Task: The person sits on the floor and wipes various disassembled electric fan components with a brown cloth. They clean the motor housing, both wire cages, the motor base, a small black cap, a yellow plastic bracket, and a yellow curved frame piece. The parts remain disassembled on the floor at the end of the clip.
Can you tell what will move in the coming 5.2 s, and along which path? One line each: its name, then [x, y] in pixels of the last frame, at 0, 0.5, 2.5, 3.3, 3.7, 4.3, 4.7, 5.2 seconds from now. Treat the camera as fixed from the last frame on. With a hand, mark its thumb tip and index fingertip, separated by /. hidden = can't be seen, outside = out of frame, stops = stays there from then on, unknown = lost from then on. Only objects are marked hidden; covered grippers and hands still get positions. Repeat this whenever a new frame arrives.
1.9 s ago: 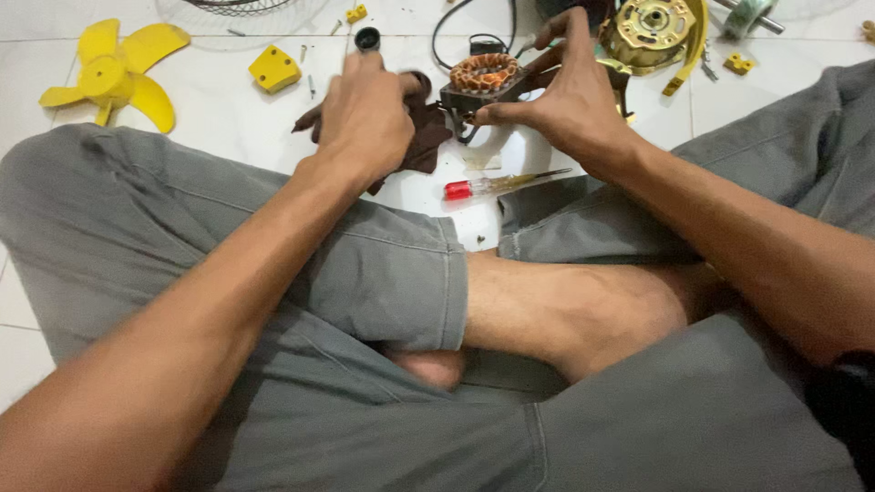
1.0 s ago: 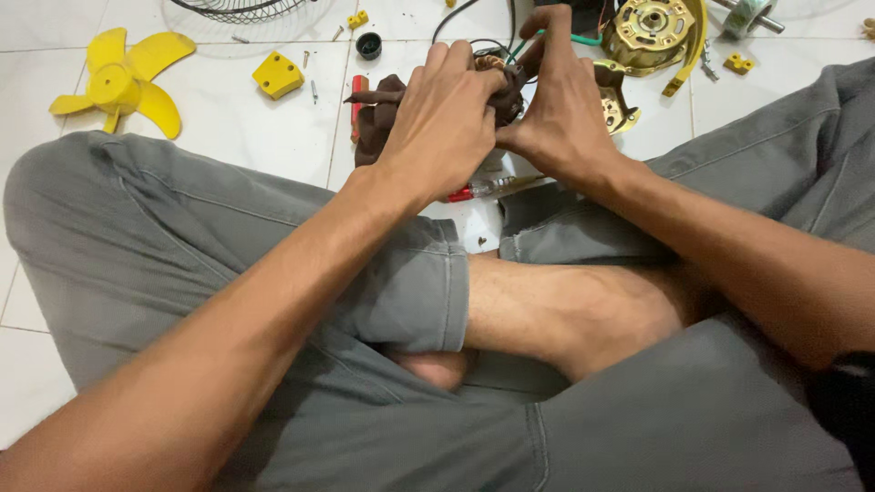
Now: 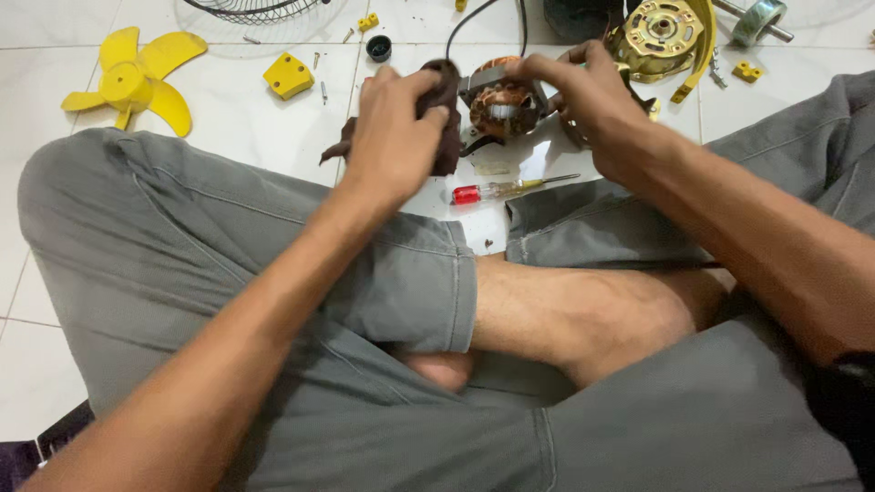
brown cloth: [440, 116] [490, 63] [465, 136] [396, 140] [407, 146] [409, 123] outside outside
copper-wound motor stator: [503, 98] [539, 46] [580, 5] [565, 41] [544, 86] [569, 59] [599, 6] [598, 4]
left hand: [440, 109]/[432, 79] [489, 51]/[484, 9] outside/[500, 3] [340, 100]/[338, 55] [350, 112]/[351, 81] [332, 49]/[335, 51] outside outside
right hand: [523, 73]/[548, 69] [587, 7]/[556, 39] outside/[619, 18] [591, 31]/[582, 42] [542, 133]/[575, 42] [556, 119]/[598, 37] [593, 68]/[604, 19] [537, 131]/[535, 115]

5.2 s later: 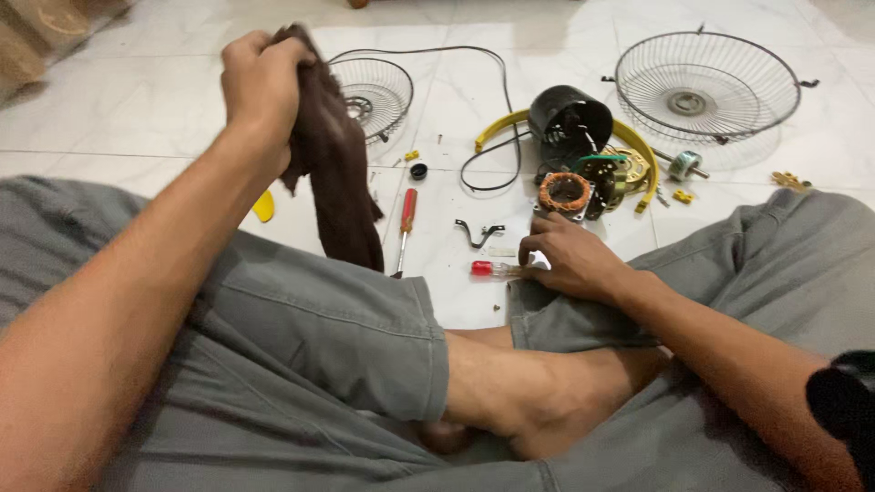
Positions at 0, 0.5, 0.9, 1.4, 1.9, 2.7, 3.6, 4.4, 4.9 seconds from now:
brown cloth: [332, 157] [335, 230] [338, 237] [343, 230] [281, 221] [313, 241] [399, 222] [459, 257] [394, 238]
wire fan cage with open hub: [366, 101] [366, 101] [366, 101] [387, 98] [379, 112] [387, 145] [437, 203] [427, 215] [429, 217]
red-orange handled screwdriver: [406, 225] [406, 225] [406, 225] [406, 225] [406, 225] [508, 192] [525, 186] stops
clear tester screwdriver with red cap: [499, 269] [515, 261] [513, 254] [530, 257] [571, 268] stops
left hand: [295, 55]/[298, 60] [314, 132]/[319, 152] [326, 143]/[328, 159] [309, 158]/[304, 160] [245, 180]/[249, 154] [306, 174]/[310, 194] [444, 147]/[423, 108] [451, 277]/[469, 269] [427, 149]/[428, 133]
right hand: [525, 275]/[524, 262] [534, 266]/[545, 246] [532, 253]/[540, 244] [527, 256]/[534, 242] [416, 298]/[388, 269] [511, 241]/[506, 223] [510, 227]/[509, 210] [507, 234]/[508, 221] [511, 229]/[515, 213]

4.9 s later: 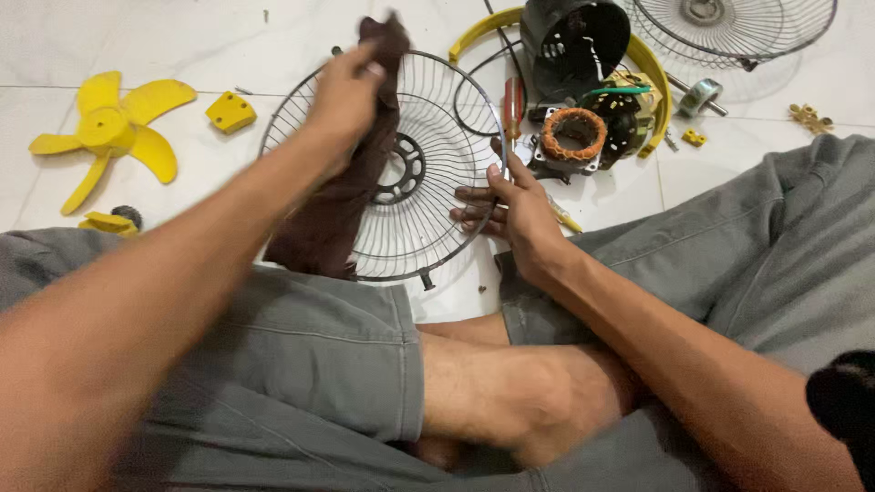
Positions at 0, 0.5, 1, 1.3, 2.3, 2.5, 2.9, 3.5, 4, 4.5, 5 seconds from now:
brown cloth: [349, 184] [407, 163] [397, 213] [370, 199] [365, 147] [359, 152] [426, 228] [400, 227] [351, 129] [434, 117] [412, 204]
wire fan cage with open hub: [387, 167] [390, 154] [400, 151] [402, 150] [412, 181] [411, 181] [410, 183] [409, 185] [412, 177] stops
left hand: [379, 60]/[380, 34] [433, 220]/[474, 208] [401, 211]/[410, 143] [347, 190]/[368, 152] [364, 157]/[379, 114] [376, 187]/[389, 147] [466, 257]/[471, 230] [464, 239]/[465, 223] [435, 112]/[414, 64] [503, 146]/[508, 132] [420, 274]/[438, 248]
right hand: [495, 169]/[499, 144] [507, 166]/[501, 150] [504, 166]/[508, 144] [504, 166]/[507, 143] [531, 156]/[531, 143] [531, 155]/[527, 146] [529, 157]/[525, 150] [528, 160]/[521, 154] [532, 158]/[531, 149] [534, 155]/[528, 148] [531, 166]/[527, 161]

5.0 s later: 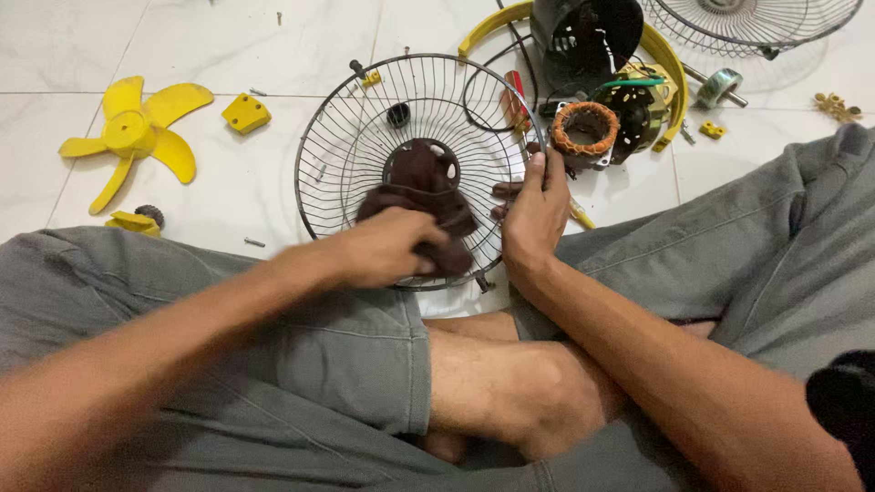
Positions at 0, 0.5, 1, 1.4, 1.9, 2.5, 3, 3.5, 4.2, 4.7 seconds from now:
brown cloth: [421, 202] [375, 118] [379, 136] [415, 256] [399, 150] [249, 164] [211, 201] [187, 92] [247, 124] [314, 159]
wire fan cage with open hub: [420, 171] [423, 166] [423, 176] [424, 178] [423, 179] [410, 168] [390, 145] [232, 42] [176, 55] [176, 55]
black motor housing with yellow curved frame: [587, 38] [587, 38] [587, 38] [587, 38] [587, 38] [587, 38] [587, 38] [587, 38] [587, 38] [566, 28]
left hand: [429, 271]/[447, 246] [351, 139]/[364, 119] [427, 176]/[424, 151] [461, 219]/[447, 221] [439, 199]/[454, 168] [267, 108]/[214, 112] [248, 145]/[248, 174] [205, 44]/[230, 70] [227, 70]/[281, 86] [280, 105]/[314, 108]
right hand: [538, 164]/[535, 159] [539, 156]/[531, 150] [539, 158]/[535, 152] [537, 161]/[534, 157] [539, 162]/[532, 158] [540, 152]/[523, 145] [523, 103]/[521, 89] [643, 53]/[659, 43] [659, 88]/[691, 82] [622, 90]/[626, 84]

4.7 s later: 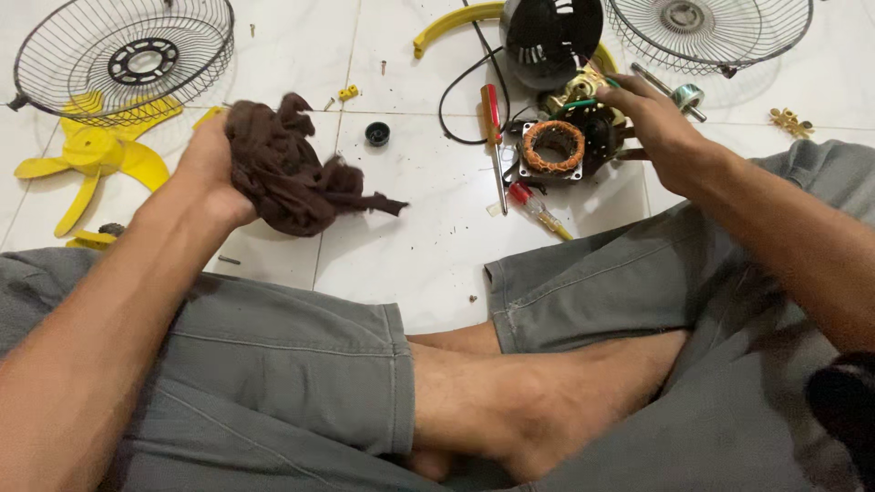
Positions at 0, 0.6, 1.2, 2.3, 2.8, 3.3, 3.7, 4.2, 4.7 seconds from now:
brown cloth: [290, 167] [334, 201] [339, 215] [340, 198] [337, 206] [333, 207] [404, 77] [497, 14] [499, 26]
wire fan cage with solid hub: [700, 21] [700, 21] [700, 21] [700, 21] [703, 11] outside [587, 21] [548, 52] [558, 65]
black motor housing with yellow curved frame: [551, 41] [500, 7] [368, 37] stops
left hand: [252, 110]/[289, 114] [320, 138]/[359, 157] [332, 148]/[369, 168] [311, 132]/[366, 144] [312, 134]/[369, 142] [308, 142]/[368, 152] outside/[426, 11] outside [535, 57]/[534, 13]
right hand: [605, 95]/[609, 87] [501, 109]/[504, 96] outside [480, 17]/[471, 14] [734, 66]/[723, 91] [738, 56]/[719, 61] [662, 76]/[655, 72] [638, 85]/[635, 78] [660, 61]/[647, 75]

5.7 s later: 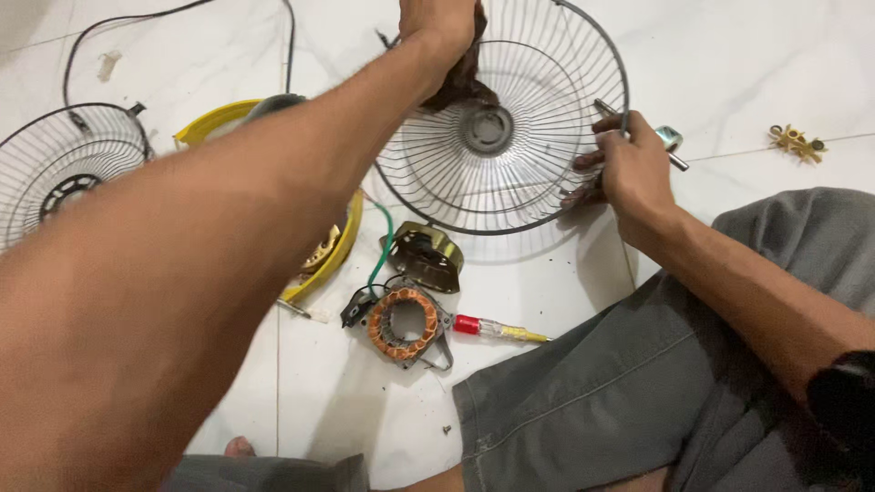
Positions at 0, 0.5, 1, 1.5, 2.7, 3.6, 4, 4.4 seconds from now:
brown cloth: [462, 75] [498, 91] [469, 161] [448, 121] [437, 127] [504, 95] [509, 148] [489, 170]
wire fan cage with solid hub: [492, 120] [496, 114] [505, 117] [507, 124] [507, 120] [502, 111] [500, 132] [481, 151]
left hand: outside/[469, 10] [571, 113]/[577, 110] [505, 130]/[503, 149] [517, 129]/[511, 107] [502, 141]/[495, 139] [584, 92]/[589, 75] [582, 166]/[594, 154] [556, 218]/[569, 199]
right hand: [611, 139]/[596, 128] [616, 120]/[597, 142] [628, 120]/[605, 138] [630, 121]/[608, 138] [627, 119]/[605, 135] [624, 103]/[603, 143] [631, 112]/[617, 145] [603, 121]/[613, 138]

